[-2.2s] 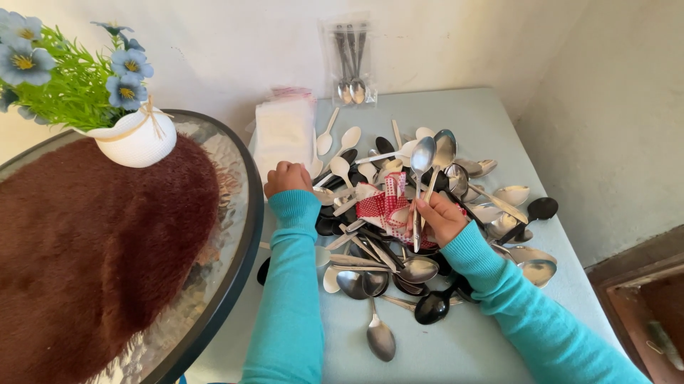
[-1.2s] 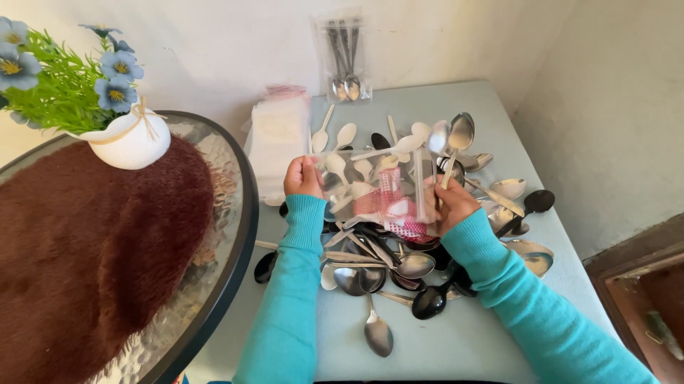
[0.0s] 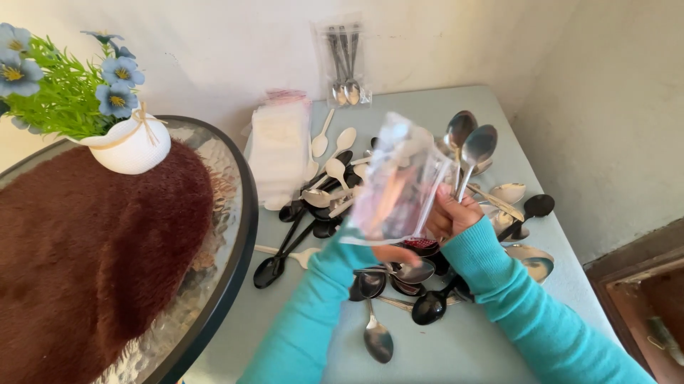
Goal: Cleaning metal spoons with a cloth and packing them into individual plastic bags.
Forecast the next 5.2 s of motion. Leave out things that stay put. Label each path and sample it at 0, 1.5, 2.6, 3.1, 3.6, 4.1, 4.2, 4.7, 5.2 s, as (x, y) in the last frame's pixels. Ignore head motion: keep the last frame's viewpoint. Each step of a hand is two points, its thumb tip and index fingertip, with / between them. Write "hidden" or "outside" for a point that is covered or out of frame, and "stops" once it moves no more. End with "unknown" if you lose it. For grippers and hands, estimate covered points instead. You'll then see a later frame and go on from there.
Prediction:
clear plastic zip bag: (398, 183) (350, 180) (357, 194) (350, 189) (329, 174) (352, 173) (356, 162) (352, 159) (324, 147)
pair of metal spoons: (466, 162) (420, 183) (431, 182) (426, 184) (383, 211) (386, 205) (389, 200) (381, 198) (367, 186)
left hand: (425, 277)/(421, 165) (370, 200)/(377, 156) (404, 220)/(363, 158) (382, 194)/(349, 155) (336, 183)/(305, 147) (387, 219)/(352, 151) (389, 214)/(372, 170) (379, 188)/(374, 181) (359, 172)/(356, 168)
right hand: (436, 188)/(441, 201) (404, 218)/(395, 206) (416, 209)/(405, 208) (423, 197)/(397, 195) (401, 221)/(386, 218) (402, 221)/(393, 215) (403, 219)/(397, 215) (404, 215)/(402, 213) (410, 214)/(407, 209)

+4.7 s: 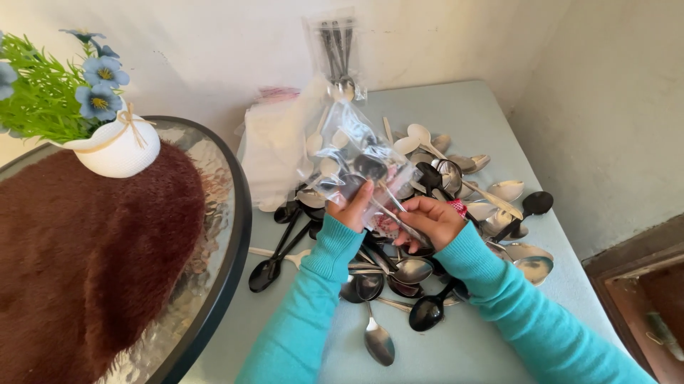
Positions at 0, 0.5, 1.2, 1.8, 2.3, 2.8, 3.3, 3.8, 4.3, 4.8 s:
clear plastic zip bag: (347, 158) (317, 146) (352, 159) (353, 162) (364, 164) (386, 180) (390, 182) (374, 171) (364, 167) (363, 166)
pair of metal spoons: (377, 197) (363, 185) (375, 182) (375, 184) (382, 186) (403, 199) (409, 203) (393, 193) (386, 186) (387, 186)
left hand: (375, 187)/(370, 180) (354, 171)/(351, 167) (377, 193)/(370, 177) (394, 193)/(391, 182) (387, 193)/(397, 189) (417, 212)/(417, 195) (423, 216)/(421, 201) (398, 198)/(402, 184) (390, 194)/(399, 182) (385, 197)/(388, 186)
right hand: (401, 214)/(398, 212) (407, 212)/(404, 208) (416, 195)/(411, 193) (414, 203)/(431, 204) (413, 197)/(443, 180) (419, 193)/(427, 182) (426, 191)/(435, 186) (415, 205)/(418, 177) (424, 204)/(421, 187) (422, 205)/(422, 191)

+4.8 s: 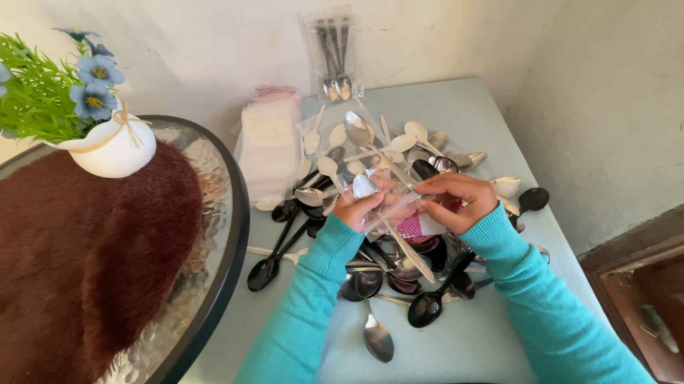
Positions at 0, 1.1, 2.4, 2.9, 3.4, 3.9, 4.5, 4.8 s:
clear plastic zip bag: (361, 165) (355, 171) (299, 160) (338, 166) (356, 169) (357, 167) (347, 170) (347, 170)
pair of metal spoons: (385, 185) (377, 187) (323, 164) (342, 161) (348, 161) (347, 160) (337, 161) (336, 161)
left hand: (383, 196)/(386, 185) (384, 196)/(376, 191) (334, 172)/(338, 157) (364, 177)/(370, 166) (380, 186)/(388, 174) (384, 190)/(389, 173) (376, 184)/(379, 167) (376, 184)/(380, 168)
right hand: (420, 203)/(420, 190) (414, 203)/(406, 195) (413, 197)/(414, 216) (407, 202)/(405, 218) (411, 199)/(407, 212) (418, 195)/(420, 194) (415, 199)/(414, 185) (416, 200)/(411, 181)

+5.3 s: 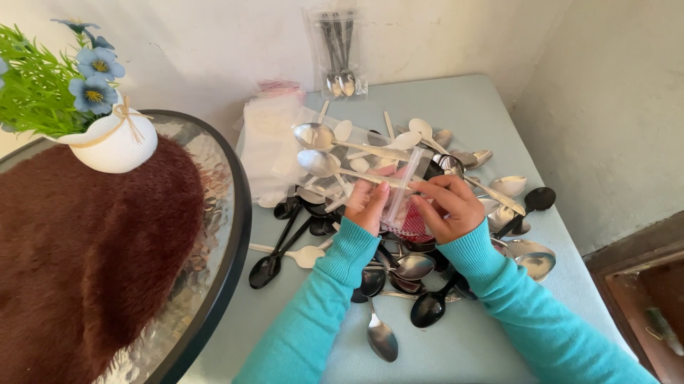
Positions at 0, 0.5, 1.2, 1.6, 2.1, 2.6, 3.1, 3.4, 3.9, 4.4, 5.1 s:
clear plastic zip bag: (361, 167) (365, 166) (370, 171) (370, 173) (359, 172) (363, 171) (368, 169) (367, 169) (374, 175) (376, 178) (359, 178)
pair of metal spoons: (348, 160) (354, 161) (356, 165) (361, 167) (348, 169) (350, 166) (355, 165) (356, 165) (363, 169) (365, 173) (346, 171)
left hand: (388, 186)/(393, 171) (392, 187)/(397, 177) (404, 202)/(407, 185) (399, 193)/(408, 188) (389, 182)/(394, 169) (392, 186)/(395, 178) (403, 194)/(404, 186) (410, 195)/(411, 186) (414, 205)/(413, 193) (414, 212)/(416, 202) (395, 186)/(399, 170)
right hand: (415, 196)/(415, 183) (417, 197)/(420, 184) (407, 204)/(407, 186) (408, 206)/(407, 190) (427, 189)/(429, 177) (426, 193)/(420, 180) (424, 191)/(430, 182) (425, 189)/(434, 182) (421, 188)/(435, 188) (427, 184)/(440, 193) (450, 180)/(442, 179)

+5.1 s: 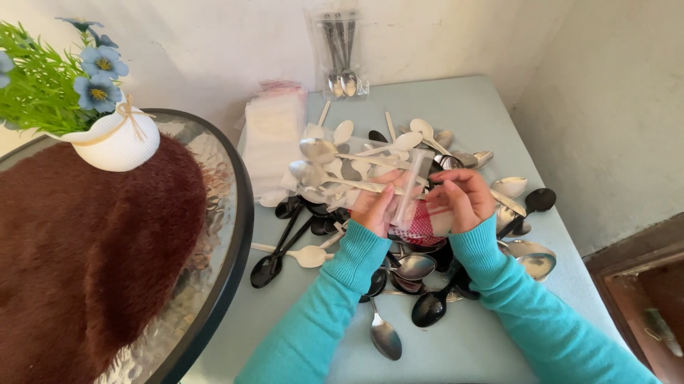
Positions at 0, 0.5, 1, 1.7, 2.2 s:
clear plastic zip bag: (360, 178) (361, 186) (431, 193) (426, 208) (428, 208)
pair of metal spoons: (347, 171) (348, 186) (422, 199) (421, 216) (420, 217)
left hand: (396, 186)/(400, 170) (418, 191)/(432, 190) (404, 183)/(427, 184) (410, 220)/(410, 198) (413, 221)/(415, 191)
right hand: (451, 180)/(442, 179) (420, 187)/(415, 191) (487, 152)/(490, 159) (425, 188)/(472, 146) (443, 184)/(461, 163)

